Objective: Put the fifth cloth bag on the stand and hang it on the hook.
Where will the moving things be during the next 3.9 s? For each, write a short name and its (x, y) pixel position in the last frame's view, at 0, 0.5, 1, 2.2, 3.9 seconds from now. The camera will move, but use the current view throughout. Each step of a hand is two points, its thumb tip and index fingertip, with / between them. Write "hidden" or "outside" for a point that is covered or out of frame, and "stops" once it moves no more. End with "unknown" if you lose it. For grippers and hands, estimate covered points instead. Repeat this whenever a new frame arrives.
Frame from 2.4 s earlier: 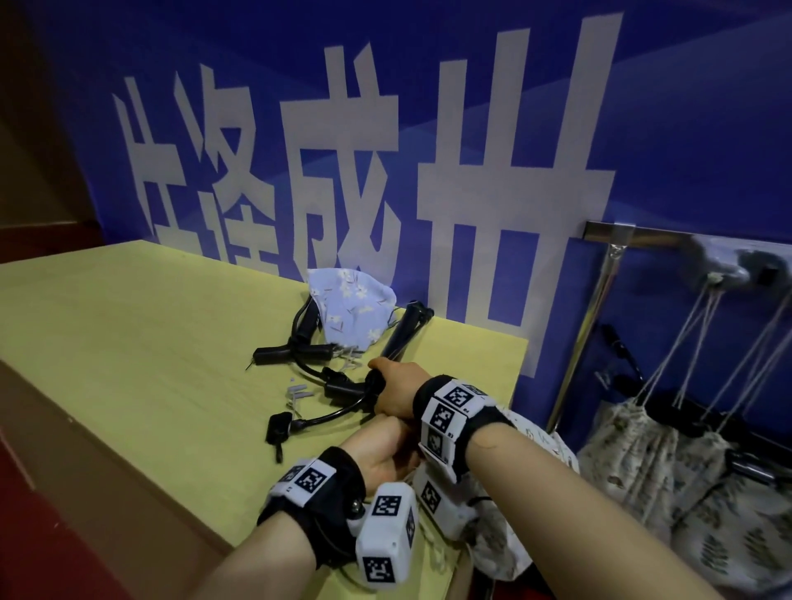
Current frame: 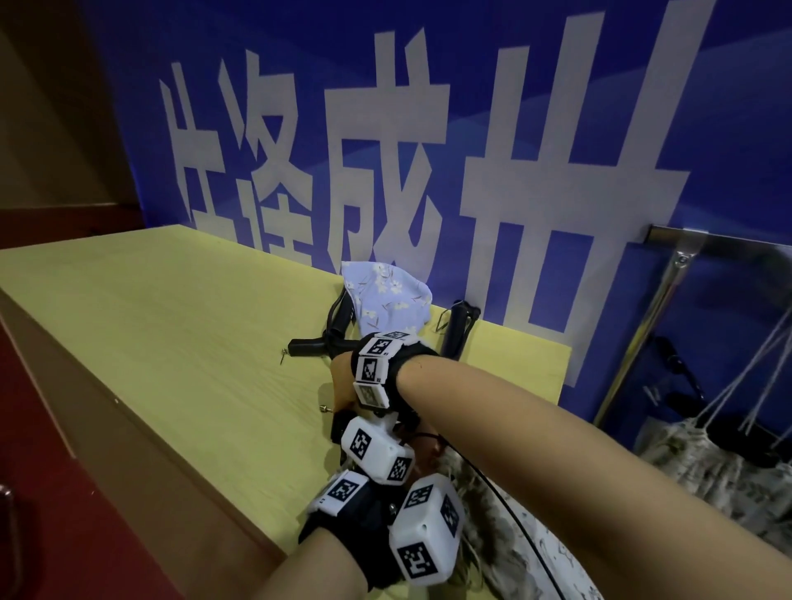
cream patterned drawstring bag: hidden (547, 560) outside outside outside
black hand pump with hose: (455, 336) (455, 336) (455, 336) (455, 336) (479, 374)
small metal inflation needle: (325, 408) (409, 316) (528, 444) hidden hidden

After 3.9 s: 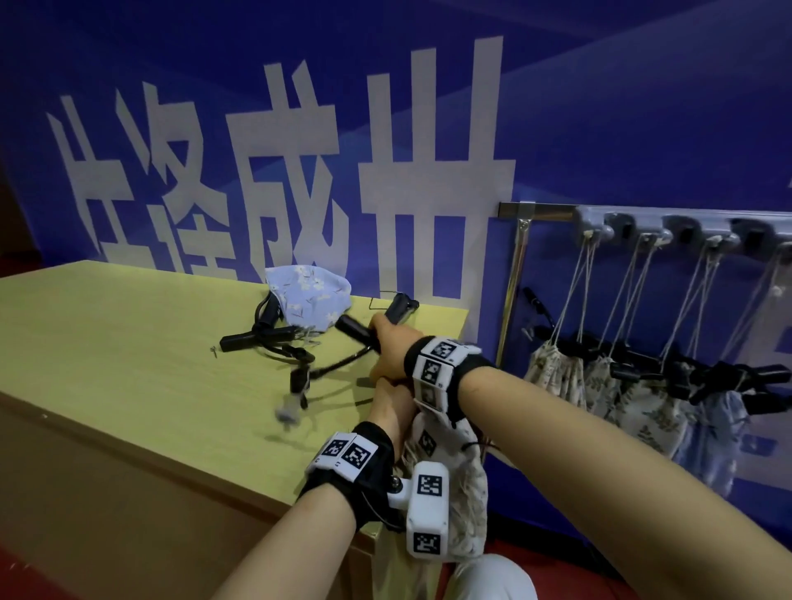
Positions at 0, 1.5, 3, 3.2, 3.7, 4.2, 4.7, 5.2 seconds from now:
cream patterned drawstring bag: (458, 489) (508, 445) (560, 559) (550, 562) (545, 551) (531, 555) (550, 542) (610, 536)
black hand pump with hose: (377, 324) (654, 406) (594, 438) (570, 438) (554, 422) (539, 412) (543, 423) (623, 436)
left hand: (412, 381)/(421, 382) (514, 361)/(507, 376) (564, 424)/(585, 431) (540, 428)/(542, 436) (480, 363)/(488, 379) (418, 343)/(436, 352) (519, 306)/(511, 296) (608, 300)/(624, 245)
right hand: (379, 360)/(377, 334) (718, 382)/(730, 401) (604, 485)/(601, 475) (618, 484)/(615, 499) (642, 451)/(640, 468) (723, 431)/(718, 449) (684, 325)/(651, 323) (642, 312)/(624, 290)

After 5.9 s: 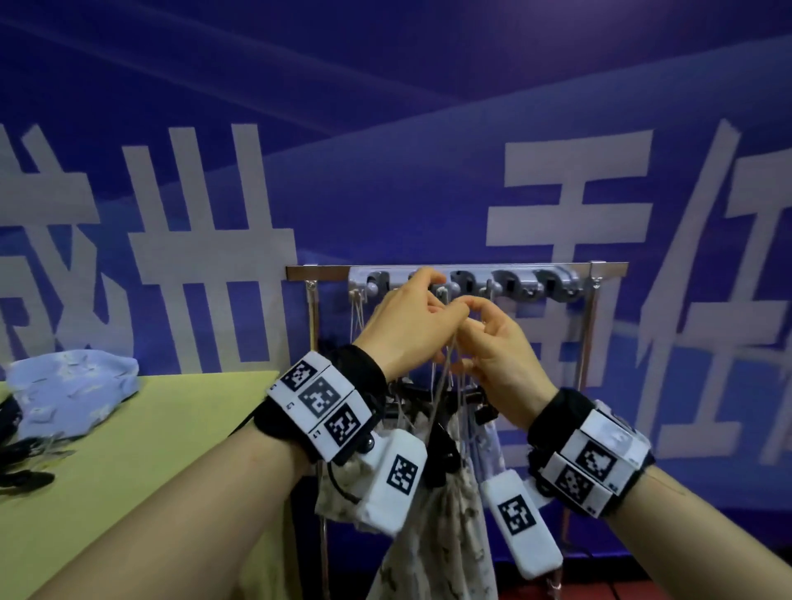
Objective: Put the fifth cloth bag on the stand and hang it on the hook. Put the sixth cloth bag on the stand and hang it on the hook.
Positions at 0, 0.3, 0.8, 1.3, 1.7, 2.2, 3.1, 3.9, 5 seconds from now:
cream patterned drawstring bag: (443, 532) (527, 506) (535, 467) (505, 455) (507, 458) (463, 488) stops
blue floral drawstring bag: (71, 390) (71, 390) (71, 390) (71, 390) (71, 390) (71, 390) (71, 390) (111, 392) (196, 366)
black hand pump with hose: (442, 452) (521, 410) (541, 380) (517, 381) (516, 382) hidden hidden hidden hidden
small metal inflation needle: outside outside outside outside outside outside hidden hidden (138, 325)
left hand: (467, 299)/(454, 275) (456, 302)/(442, 287) (425, 337)/(419, 321) (401, 347)/(397, 332) (376, 354)/(375, 347) (193, 375)/(197, 369) outside outside (153, 325)/(157, 322)
right hand: (443, 312)/(444, 305) (538, 258)/(549, 272) (542, 281)/(539, 283) (521, 280)/(526, 287) (523, 288)/(521, 299) (340, 270)/(346, 297) (46, 421)/(50, 410) (107, 401)/(110, 411) (189, 322)/(175, 311)

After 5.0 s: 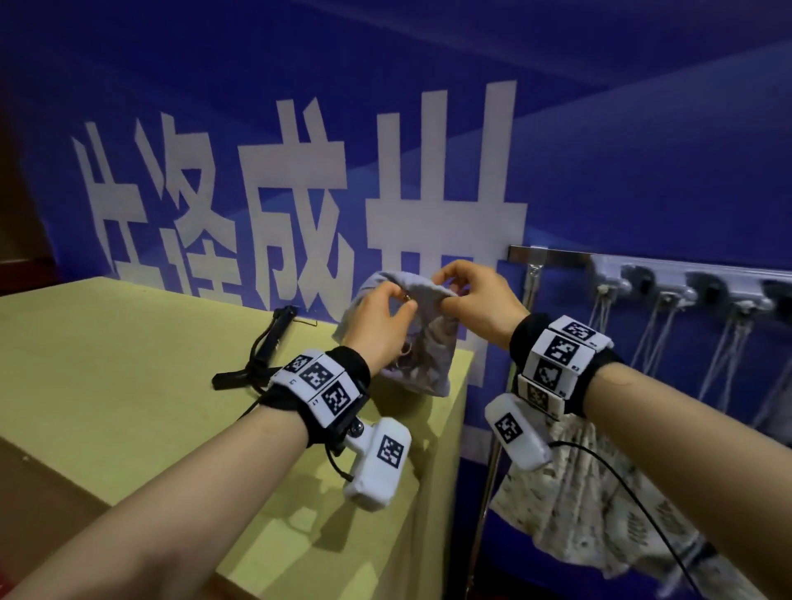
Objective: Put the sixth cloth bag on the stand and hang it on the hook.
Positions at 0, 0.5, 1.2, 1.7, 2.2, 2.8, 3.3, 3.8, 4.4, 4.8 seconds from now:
blue floral drawstring bag: (415, 336) (435, 341) (552, 455) (502, 455) (496, 444) (551, 569) (533, 576) (517, 583) (461, 524) (468, 485)
black hand pump with hose: (267, 346) (267, 346) (267, 346) (288, 347) (345, 376) (346, 383) (342, 375) (394, 350) (632, 324) (651, 386)
left hand: (413, 297)/(414, 294) (420, 341)/(416, 318) (315, 382)/(311, 358) (343, 409)/(353, 410) (453, 397)/(437, 366) (495, 437)/(500, 447) unknown
right hand: (443, 299)/(431, 286) (508, 331)/(479, 315) (521, 326)/(514, 328) (529, 355)/(523, 353) (492, 363)/(473, 363) (460, 383)/(446, 373) (368, 443)/(374, 398) (414, 363)/(404, 331) (737, 311)/(729, 288) (786, 343)/(761, 313)

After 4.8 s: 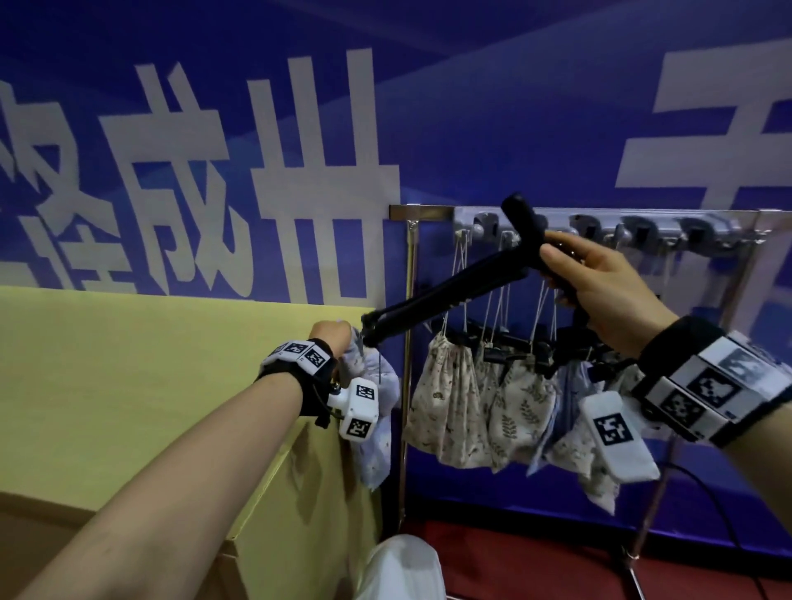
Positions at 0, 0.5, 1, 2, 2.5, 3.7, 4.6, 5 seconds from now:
blue floral drawstring bag: (374, 421) (391, 411) (407, 413) (419, 436) (438, 434) (415, 426) (436, 436) (430, 447)
black hand pump with hose: (458, 291) (429, 337) (433, 362) (416, 352) (413, 347) (407, 361) (451, 371) (456, 376)
left hand: (347, 326)/(346, 327) (377, 315)/(391, 324) (414, 289)/(430, 306) (384, 280)/(390, 300) (368, 287)/(386, 299) (370, 295)/(384, 304) (403, 336)/(411, 334) (367, 337)/(374, 316)
right hand: (544, 247)/(533, 229) (487, 296)/(475, 283) (449, 341)/(450, 337) (442, 398)/(446, 388) (478, 363)/(450, 369) (486, 409)/(480, 409) (488, 367)/(477, 358) (517, 360)/(503, 368)

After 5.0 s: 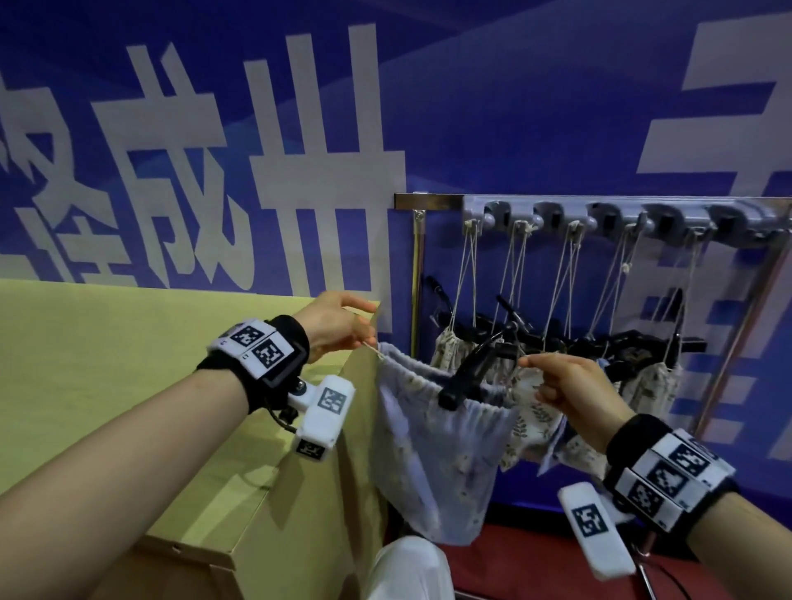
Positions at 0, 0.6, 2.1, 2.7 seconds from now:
blue floral drawstring bag: (439, 452) (417, 466) (735, 457) (669, 409)
black hand pump with hose: (468, 377) (449, 401) outside (749, 323)
left hand: (372, 335)/(380, 312) (353, 318)/(349, 321) (542, 313)/(559, 313) (550, 298)/(566, 294)
right hand: (532, 359)/(517, 367) (597, 332)/(594, 341) (789, 213)/(783, 211) (777, 226)/(761, 223)

